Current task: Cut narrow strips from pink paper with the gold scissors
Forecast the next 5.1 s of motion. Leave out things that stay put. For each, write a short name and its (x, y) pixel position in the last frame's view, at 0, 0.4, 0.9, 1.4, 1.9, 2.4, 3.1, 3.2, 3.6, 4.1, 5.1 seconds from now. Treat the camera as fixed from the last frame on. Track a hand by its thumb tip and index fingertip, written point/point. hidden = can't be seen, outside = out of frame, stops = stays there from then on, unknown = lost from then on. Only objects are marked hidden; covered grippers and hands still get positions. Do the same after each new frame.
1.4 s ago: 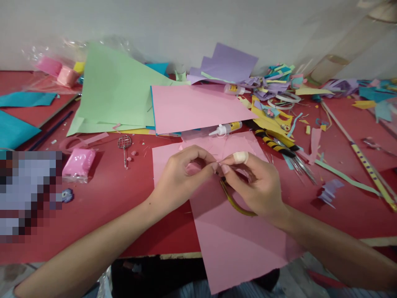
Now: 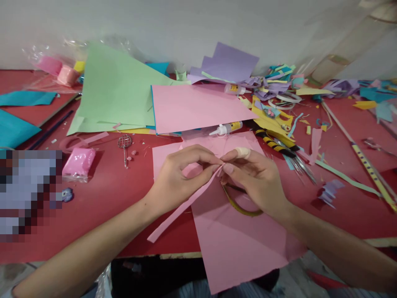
narrow pink paper strip: (186, 204) (196, 178) (229, 162) (215, 132) (226, 163) (243, 139) (240, 151) (248, 143) (239, 141) (246, 140) (241, 142)
left hand: (219, 166)/(225, 168) (209, 158)/(222, 160) (210, 173)/(230, 170) (219, 168)/(232, 168) (222, 168)/(230, 166) (220, 167)/(228, 168) (221, 167)/(224, 166) (221, 167)/(224, 166) (221, 170)/(227, 167) (218, 165)/(220, 163) (219, 166)/(223, 164)
right hand: (223, 167)/(222, 160) (229, 163)/(232, 162) (230, 161)/(234, 161) (230, 166)/(233, 164) (226, 169)/(230, 167) (225, 168)/(230, 165) (223, 169)/(233, 146) (223, 170)/(231, 162) (223, 168)/(229, 168) (225, 165)/(226, 162) (225, 162)/(224, 167)

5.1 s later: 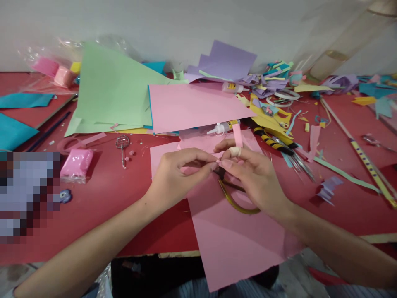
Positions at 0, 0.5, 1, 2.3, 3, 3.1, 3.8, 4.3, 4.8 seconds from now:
narrow pink paper strip: (238, 141) (221, 164) (213, 156) (216, 160) (219, 163) (219, 163) (219, 162) (220, 166) (218, 160)
right hand: (221, 161)/(221, 166) (217, 163)/(214, 163) (233, 155)/(240, 126) (221, 165)/(220, 162) (223, 164)/(229, 164) (222, 164)/(229, 164) (222, 164)/(231, 162) (220, 166)/(221, 161) (219, 172)/(218, 164)

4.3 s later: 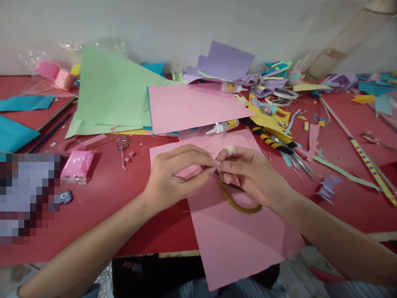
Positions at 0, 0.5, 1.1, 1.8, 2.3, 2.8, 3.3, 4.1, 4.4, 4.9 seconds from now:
narrow pink paper strip: (218, 166) (216, 160) (218, 161) (223, 167) (223, 166) (224, 166) (222, 164) (232, 174) (227, 170) (220, 210)
left hand: (211, 167)/(220, 169) (210, 165)/(217, 159) (213, 168)/(217, 160) (212, 165)/(215, 159) (209, 162)/(215, 161) (210, 162)/(216, 160) (210, 161)/(214, 160) (211, 163)/(213, 159) (211, 161)/(212, 157) (216, 165)/(217, 162)

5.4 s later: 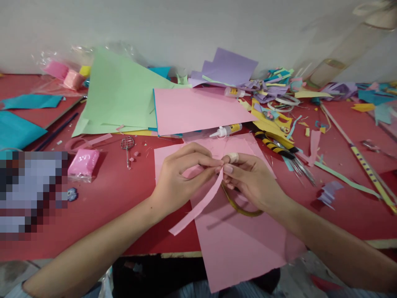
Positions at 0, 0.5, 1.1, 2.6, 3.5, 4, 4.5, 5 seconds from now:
narrow pink paper strip: (201, 206) (200, 199) (198, 204) (191, 210) (248, 232) (259, 229) (252, 193) (252, 195)
left hand: (218, 167)/(225, 166) (229, 179)/(232, 162) (217, 169)/(227, 163) (219, 169)/(221, 169) (223, 178)/(229, 176) (223, 175)/(226, 173) (219, 172)/(222, 170) (214, 169)/(218, 167)
right hand: (222, 166)/(223, 171) (224, 160)/(224, 165) (230, 171)/(230, 177) (222, 169)/(221, 168) (222, 172)/(223, 174) (224, 169)/(223, 174) (221, 168)/(225, 176) (220, 166)/(222, 173)

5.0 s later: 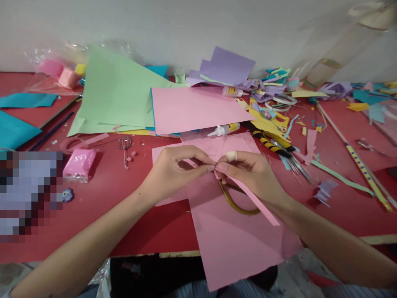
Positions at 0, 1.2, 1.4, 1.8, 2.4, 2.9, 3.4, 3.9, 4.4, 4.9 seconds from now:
narrow pink paper strip: (249, 194) (253, 191) (258, 192) (182, 187) (191, 207) (268, 202) (260, 172) (263, 176) (262, 175) (265, 173)

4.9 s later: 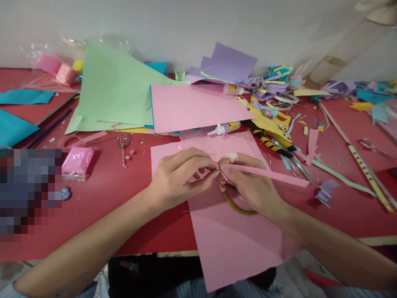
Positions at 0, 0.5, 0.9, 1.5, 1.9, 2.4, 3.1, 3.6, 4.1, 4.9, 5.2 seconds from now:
narrow pink paper strip: (265, 174) (260, 162) (247, 166) (256, 169) (254, 168) (258, 170) (254, 167) (256, 168) (236, 160) (255, 159) (255, 160)
left hand: (215, 171)/(217, 169) (210, 168)/(213, 164) (203, 176)/(210, 173) unknown
right hand: (219, 167)/(223, 174) (218, 166)/(220, 170) (216, 173)/(220, 175) (215, 176)/(219, 179) (214, 173)/(218, 177) (215, 169)/(220, 174) (217, 172)/(219, 176) (217, 168)/(220, 176) (216, 173)/(215, 177) (214, 168)/(215, 173) (213, 169)/(216, 173)

